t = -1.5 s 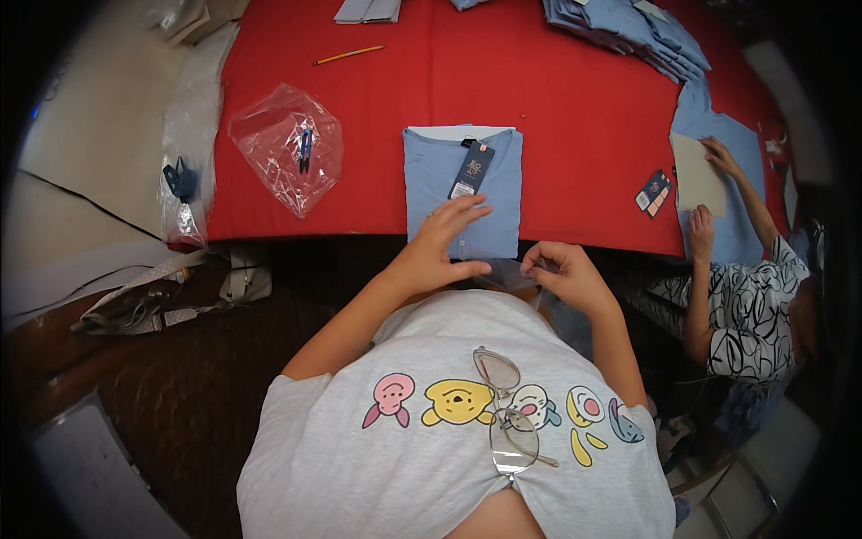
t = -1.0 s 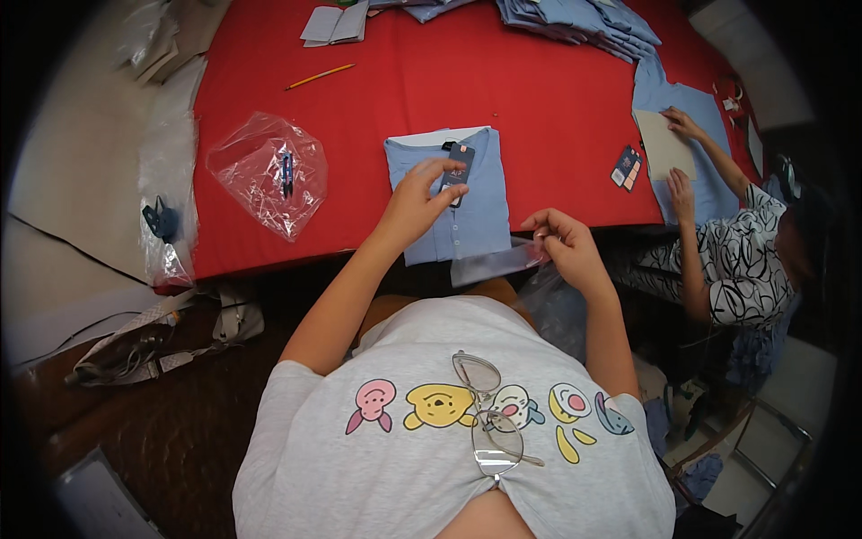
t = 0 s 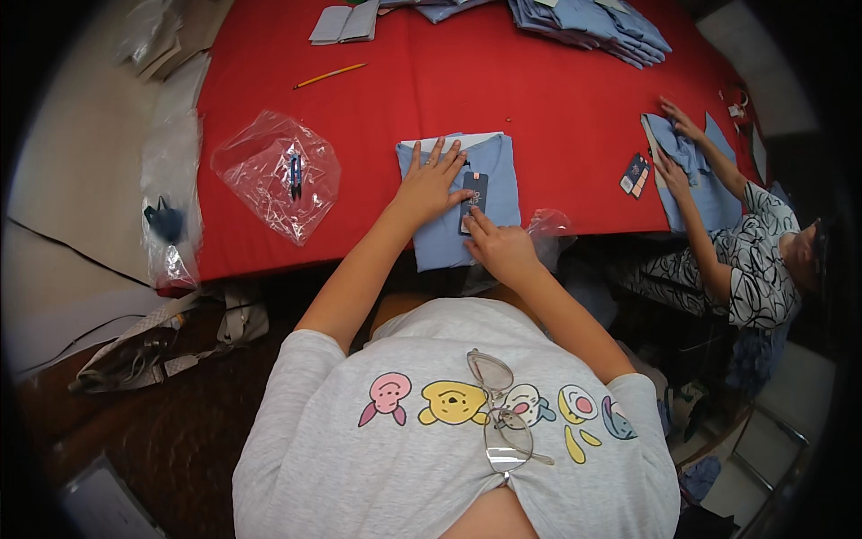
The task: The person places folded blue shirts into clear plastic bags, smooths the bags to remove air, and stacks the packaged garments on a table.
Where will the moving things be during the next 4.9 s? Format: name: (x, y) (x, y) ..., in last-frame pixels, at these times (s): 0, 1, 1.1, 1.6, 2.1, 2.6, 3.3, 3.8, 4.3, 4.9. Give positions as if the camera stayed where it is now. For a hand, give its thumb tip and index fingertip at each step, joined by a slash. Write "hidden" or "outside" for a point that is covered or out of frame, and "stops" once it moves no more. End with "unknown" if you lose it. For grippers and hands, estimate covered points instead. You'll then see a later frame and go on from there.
clear plastic packaging bag: (536, 240) (459, 238) (451, 238) (382, 338) (382, 255) (430, 200) (457, 172) (560, 166) (644, 228) (657, 255)
left hand: (469, 189)/(465, 154) (436, 249)/(436, 242) (425, 247)/(424, 241) (331, 378)/(325, 356) (329, 287)/(322, 269) (350, 211)/(358, 200) (368, 177)/(388, 181) (556, 168)/(560, 168) (609, 242)/(613, 236) (603, 245)/(599, 242)
right hand: (472, 242)/(470, 220) (504, 220)/(503, 209) (498, 224)/(496, 213) (391, 234)/(397, 228) (495, 170)/(484, 167) (521, 168)/(521, 175) (561, 162)/(561, 152) (589, 147)/(579, 148) (692, 228)/(689, 229) (719, 248)/(713, 248)

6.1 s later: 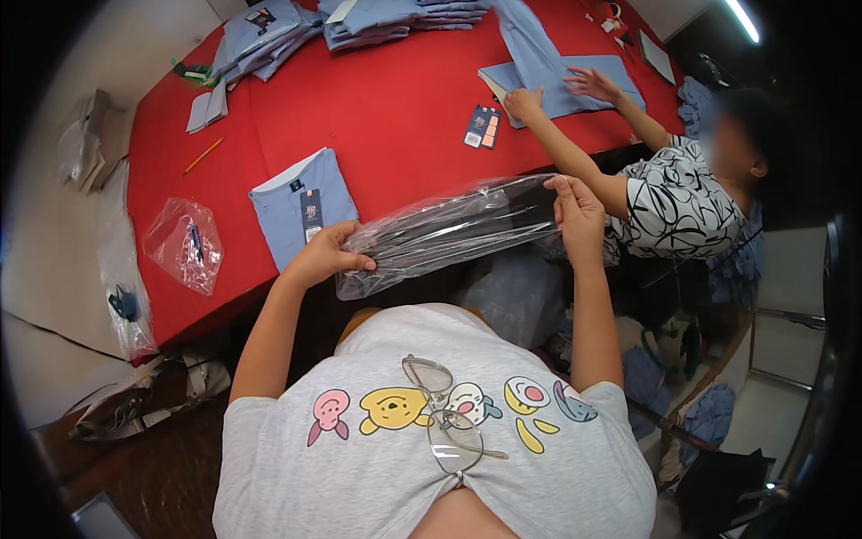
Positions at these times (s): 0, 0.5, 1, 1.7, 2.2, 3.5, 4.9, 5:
clear plastic packaging bag: (451, 232) (395, 282) (355, 318) (344, 289) (331, 290) (327, 273) (306, 253) (308, 252)
left hand: (374, 269)/(371, 246) (377, 330)/(376, 288) (345, 338)/(332, 340) (316, 303)/(317, 297) (292, 297)/(292, 288) (278, 256)/(272, 252) (263, 241)/(257, 237) (270, 246)/(266, 238)
right hand: (559, 181)/(546, 187) (386, 328)/(373, 328) (383, 314)/(378, 308) (371, 243)/(366, 243) (359, 246)/(356, 247) (362, 213)/(364, 209) (351, 188)/(350, 179) (338, 175)/(338, 156)

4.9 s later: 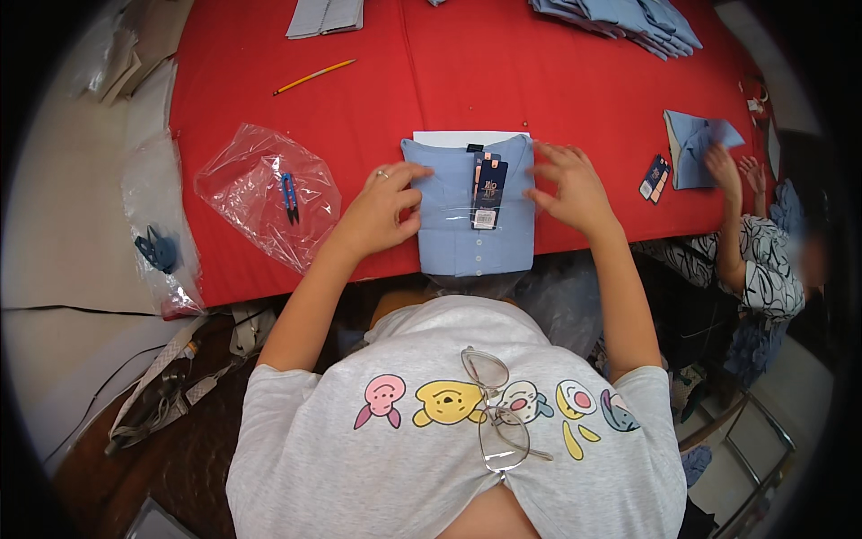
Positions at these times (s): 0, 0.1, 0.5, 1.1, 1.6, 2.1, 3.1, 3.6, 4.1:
folded blue shirt with tag: (471, 205) (473, 205) (471, 205) (468, 202) (470, 200) (471, 200) (455, 219) stops
clear plastic packaging bag: (475, 245) (476, 244) (475, 247) (471, 241) (472, 235) (472, 234) (453, 232) (463, 217) (460, 217)
left hand: (415, 215)/(410, 209) (423, 223)/(420, 212) (460, 223)/(460, 216) (456, 227)/(457, 209) (439, 206)/(435, 196) (455, 194)/(453, 188) (441, 175)/(436, 174) (432, 151)/(429, 155) (427, 210)/(418, 196)
right hand: (538, 186)/(538, 176) (529, 168)/(530, 146) (484, 173)/(486, 163) (485, 183)/(483, 179) (497, 137)/(493, 124) (470, 138)/(467, 129) (509, 215)/(520, 198) (515, 167)/(521, 165) (507, 200)/(504, 187)

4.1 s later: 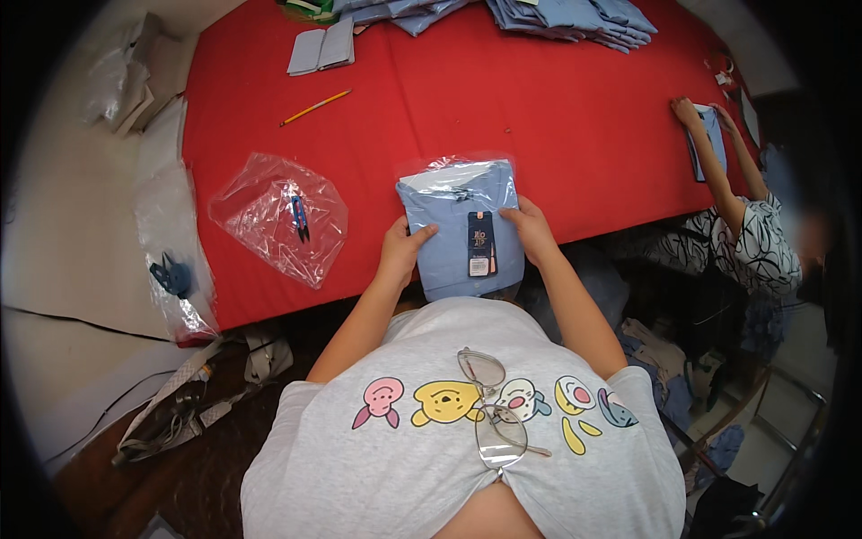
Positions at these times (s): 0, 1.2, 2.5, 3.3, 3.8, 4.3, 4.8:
folded blue shirt with tag: (463, 229) (455, 164) (443, 167) (443, 167) (443, 167) (443, 167) (440, 174)
clear plastic packaging bag: (463, 226) (445, 153) (448, 189) (443, 191) (443, 191) (446, 197) (439, 177)
left hand: (432, 221)/(422, 210) (474, 230)/(479, 189) (448, 275)/(448, 263) (437, 155)/(434, 119) (455, 203)/(461, 160) (427, 290)/(441, 260) (413, 204)/(410, 212)
right hand: (505, 205)/(501, 194) (491, 231)/(487, 235) (485, 278)/(482, 282) (444, 152)/(443, 121) (469, 209)/(468, 169) (511, 269)/(496, 245) (497, 196)/(496, 198)

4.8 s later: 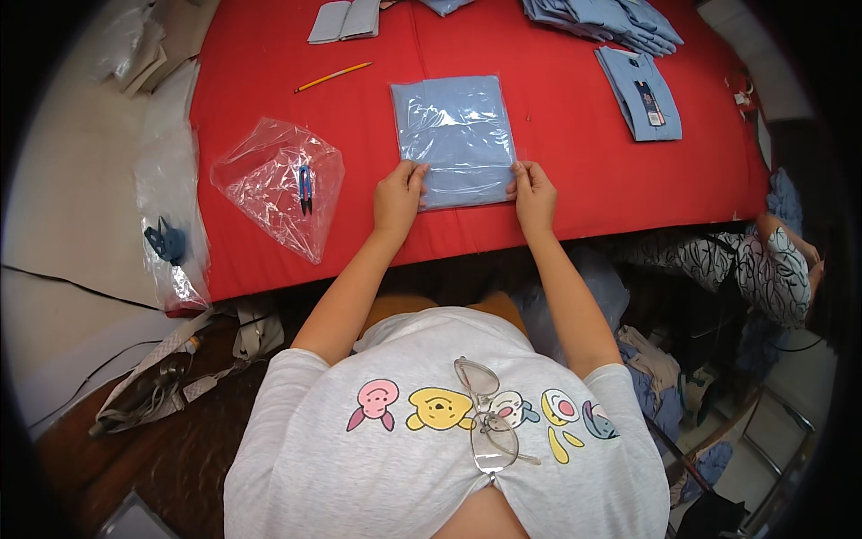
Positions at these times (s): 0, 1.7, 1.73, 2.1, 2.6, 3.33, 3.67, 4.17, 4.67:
folded blue shirt with tag: (455, 143) (443, 156) (445, 158) (459, 164) (475, 151) outside outside outside outside
clear plastic packaging bag: (455, 143) (445, 157) (446, 159) (462, 163) (481, 147) outside outside outside outside
left hand: (426, 170)/(422, 179) (412, 157)/(390, 143) (412, 158)/(388, 142) (428, 150)/(397, 135) (465, 127)/(440, 117) outside outside outside outside/(370, 2)
right hand: (512, 169)/(511, 172) (491, 174)/(493, 164) (492, 176)/(494, 166) (505, 160)/(507, 156) (528, 130)/(511, 145) outside outside outside outside

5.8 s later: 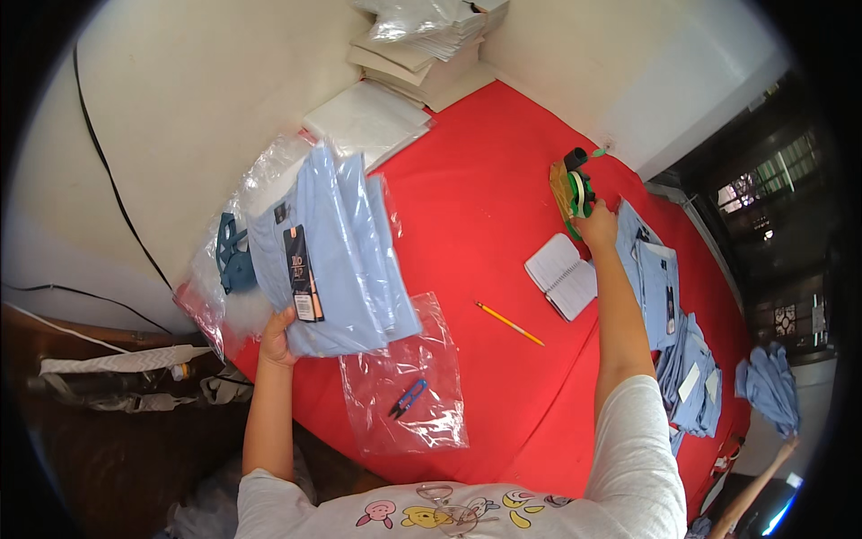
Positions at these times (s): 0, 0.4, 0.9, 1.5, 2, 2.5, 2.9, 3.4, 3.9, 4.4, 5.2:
folded blue shirt with tag: (310, 256) (305, 276) (323, 275) (325, 278) (535, 148) (592, 203) (587, 197) stops
clear plastic packaging bag: (310, 256) (305, 276) (323, 275) (325, 278) (535, 148) (592, 203) (587, 197) stops
stack of bagged blue shirts: (334, 256) (334, 280) (342, 279) (345, 283) (544, 167) (582, 207) (572, 204) stops
green tape dispenser: (572, 191) (495, 134) (451, 136) (350, 109) stops
small spiral notebook: (562, 276) (562, 276) (562, 276) (562, 276) (562, 276) (561, 281) (554, 298) (469, 288) (390, 223) stops
yellow pencil: (510, 323) (510, 323) (510, 323) (510, 323) (510, 323) (510, 323) (510, 323) (510, 323) (505, 349) (439, 272) (439, 272)
blue thread snips: (408, 398) (408, 398) (408, 398) (408, 398) (408, 398) (408, 398) (408, 398) (408, 398) (408, 398) (418, 403) (458, 292)
crumpled clear plastic bag: (404, 384) (404, 384) (404, 384) (404, 384) (404, 384) (404, 384) (404, 384) (404, 384) (404, 384) (394, 365) (375, 382)
left hand: (290, 309)/(304, 287) (296, 338)/(305, 310) (311, 333)/(327, 304) (311, 334)/(320, 303) (482, 181)/(490, 161) (542, 194)/(534, 161) (490, 313)/(502, 306) (467, 294)/(468, 283) (394, 289)/(387, 260) (385, 384)/(366, 348) (355, 403)/(359, 376)
right hand: (572, 217)/(595, 202) (500, 157)/(525, 142) (453, 162)/(477, 159) (394, 173)/(412, 130) (588, 380)/(595, 368) (560, 301)/(565, 297) (561, 331)/(552, 311) (478, 331)/(485, 301) (520, 369)/(525, 363) (426, 400)/(422, 389) (403, 334)/(409, 331)

